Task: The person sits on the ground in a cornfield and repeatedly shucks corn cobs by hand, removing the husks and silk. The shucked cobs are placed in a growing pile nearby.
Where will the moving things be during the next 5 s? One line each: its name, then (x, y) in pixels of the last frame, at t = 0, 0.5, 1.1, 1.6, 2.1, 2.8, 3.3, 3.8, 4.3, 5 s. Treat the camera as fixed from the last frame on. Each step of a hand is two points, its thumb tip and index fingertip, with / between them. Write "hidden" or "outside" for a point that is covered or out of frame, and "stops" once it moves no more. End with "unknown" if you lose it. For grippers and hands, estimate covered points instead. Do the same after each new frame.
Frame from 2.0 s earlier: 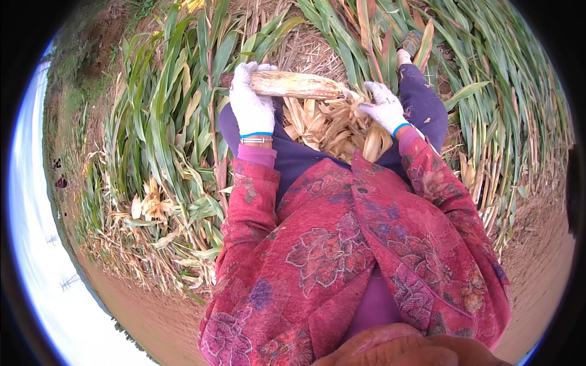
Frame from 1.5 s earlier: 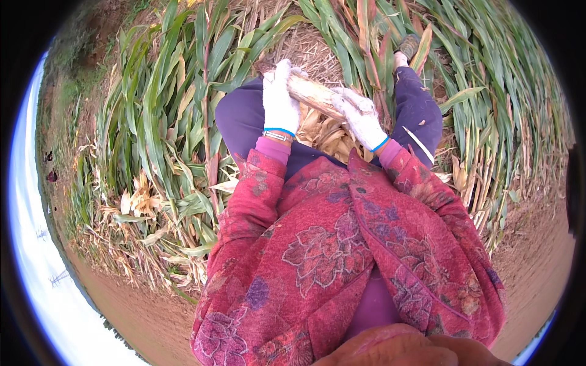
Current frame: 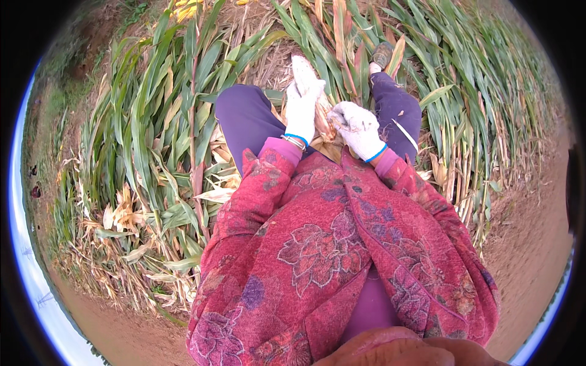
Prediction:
ear of corn with pale husk: (314, 96) (314, 94) (315, 95) (315, 96) (322, 91) (326, 93) (316, 96) (320, 97) (334, 93) (332, 90)
left hand: (318, 84)/(307, 76) (322, 83)/(306, 73) (317, 82)/(308, 75) (305, 85)/(309, 78) (330, 95)/(316, 81) (335, 94)/(317, 81) (306, 82)/(311, 76) (323, 89)/(312, 78) (343, 104)/(339, 88) (347, 109)/(323, 93)
right hand: (330, 119)/(335, 110) (331, 122)/(337, 116) (330, 114)/(333, 105) (328, 110)/(327, 103) (327, 72)/(328, 59) (339, 83)/(340, 80) (352, 78)/(347, 75) (329, 107)/(328, 97) (342, 70)/(335, 66) (344, 63)/(350, 61)

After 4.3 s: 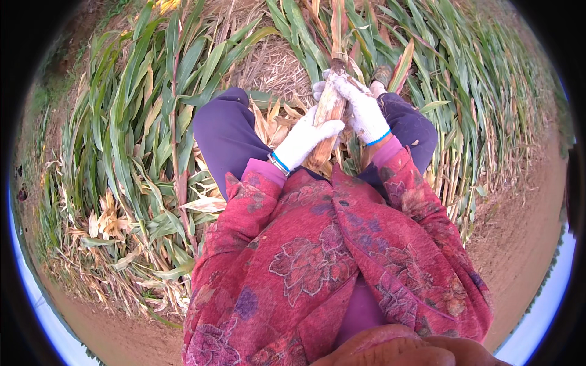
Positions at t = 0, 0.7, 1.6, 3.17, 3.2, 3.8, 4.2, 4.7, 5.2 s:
ear of corn with pale husk: (330, 108) (328, 104) (305, 96) (311, 97) (311, 97) (315, 101) (317, 102) (346, 96) (356, 102)
left hand: (340, 123)/(334, 101) (343, 127)/(316, 104) (297, 94)/(305, 89) (296, 97)/(302, 90) (297, 97)/(303, 90) (298, 98)/(308, 96) (294, 97)/(301, 93) (257, 88)/(275, 96) (334, 116)/(315, 86)
right hand: (339, 82)/(332, 76) (343, 75)/(349, 71) (336, 168)/(341, 165) (322, 70)/(316, 65) (322, 71)/(316, 65) (312, 87)/(314, 72) (319, 89)/(319, 74) (358, 75)/(356, 72) (378, 77)/(363, 74)

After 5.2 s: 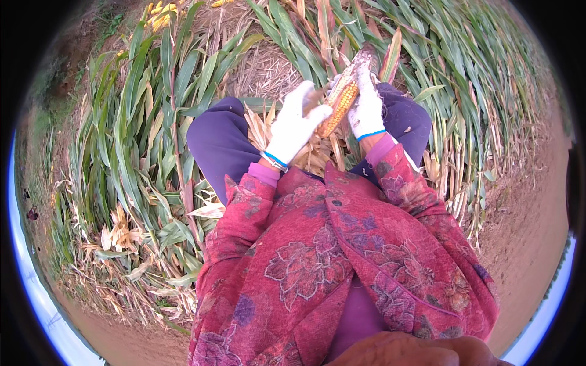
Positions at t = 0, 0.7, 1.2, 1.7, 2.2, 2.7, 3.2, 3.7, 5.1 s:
ear of corn with pale husk: (345, 96) (328, 90) (332, 94) (336, 100) (329, 97) (328, 97) (303, 88) (319, 91) (321, 89)
left hand: (324, 111)/(303, 84) (335, 123)/(313, 93) (334, 126)/(311, 93) (332, 133)/(311, 95) (332, 127)/(314, 97) (331, 126)/(315, 99) (303, 103)/(301, 89) (323, 105)/(313, 90) (327, 112)/(311, 91)
right hand: (363, 68)/(349, 67) (348, 66)/(339, 61) (352, 55)/(337, 56) (364, 62)/(356, 67) (355, 70)/(353, 61) (353, 71)/(353, 63) (324, 134)/(328, 126) (339, 75)/(340, 65) (335, 84)/(336, 83)

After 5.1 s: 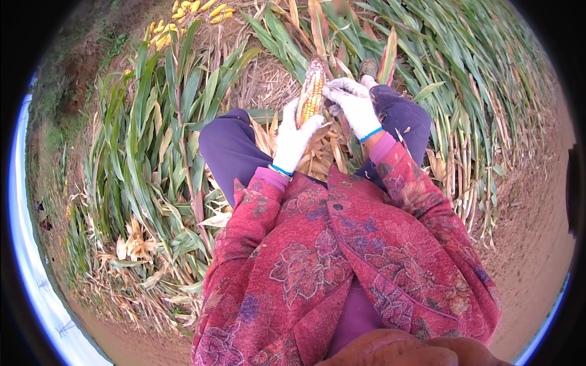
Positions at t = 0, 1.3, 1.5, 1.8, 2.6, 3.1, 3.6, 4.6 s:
ear of corn with pale husk: (311, 97) (328, 104) (334, 109) (331, 109) (337, 110) (331, 112) (317, 109) (251, 23)
left hand: (319, 119)/(302, 99) (327, 118)/(326, 103) (326, 113)/(335, 105) (326, 111)/(333, 104) (329, 102)/(340, 105) (315, 101)/(336, 109) (301, 92)/(327, 96) (228, 28)/(238, 31)
right hand: (324, 90)/(326, 89) (350, 98)/(343, 87) (353, 95)/(348, 86) (355, 83)/(347, 79) (353, 85)/(348, 81) (342, 98)/(342, 94) (335, 128)/(331, 123) (370, 139)/(364, 136)

